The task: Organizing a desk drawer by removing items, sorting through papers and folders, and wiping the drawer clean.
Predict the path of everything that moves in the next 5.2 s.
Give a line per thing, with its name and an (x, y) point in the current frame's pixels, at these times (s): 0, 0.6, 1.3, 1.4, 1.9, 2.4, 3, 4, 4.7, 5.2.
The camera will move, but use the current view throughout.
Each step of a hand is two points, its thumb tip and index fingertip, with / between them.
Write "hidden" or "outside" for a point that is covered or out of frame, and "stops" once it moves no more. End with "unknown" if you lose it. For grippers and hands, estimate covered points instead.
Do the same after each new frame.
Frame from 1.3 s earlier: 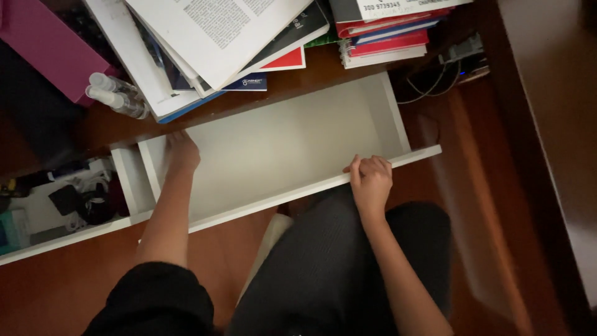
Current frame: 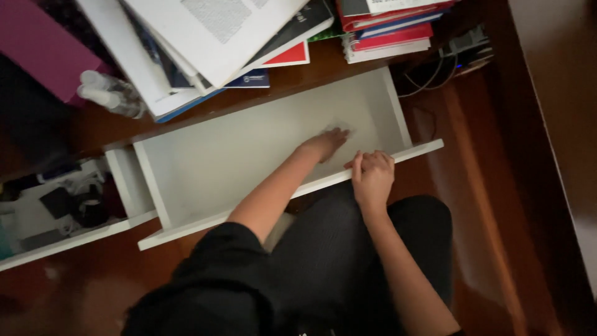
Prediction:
small white cleaning wipe: (338, 129) (197, 147) (266, 152) (282, 143) (328, 130) (291, 168) (208, 186) outside outside outside
left hand: (318, 155)/(344, 137) (210, 172)/(205, 161) (254, 161)/(250, 150) (270, 149)/(269, 132) (320, 151)/(329, 138) (299, 173)/(296, 170) (211, 193)/(213, 191) (596, 89)/outside (594, 78)/outside (594, 77)/outside
right hand: (357, 151)/(351, 170) (358, 151)/(349, 171) (358, 151)/(349, 171) (359, 152)/(349, 172) (361, 151)/(351, 171) (359, 151)/(350, 172) (352, 159)/(354, 172) outside outside outside

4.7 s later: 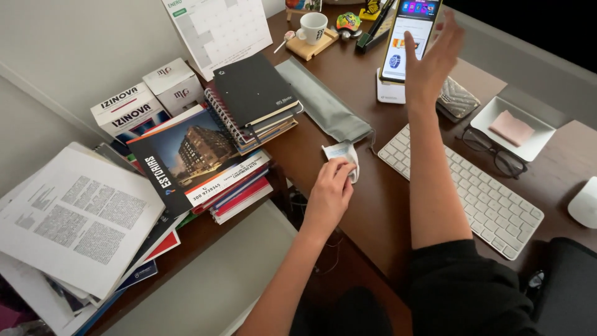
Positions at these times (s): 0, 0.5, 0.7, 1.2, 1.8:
right hand: (411, 31)/(446, 11) (399, 34)/(434, 14) (399, 33)/(432, 13) (400, 33)/(432, 13) (409, 37)/(451, 20)

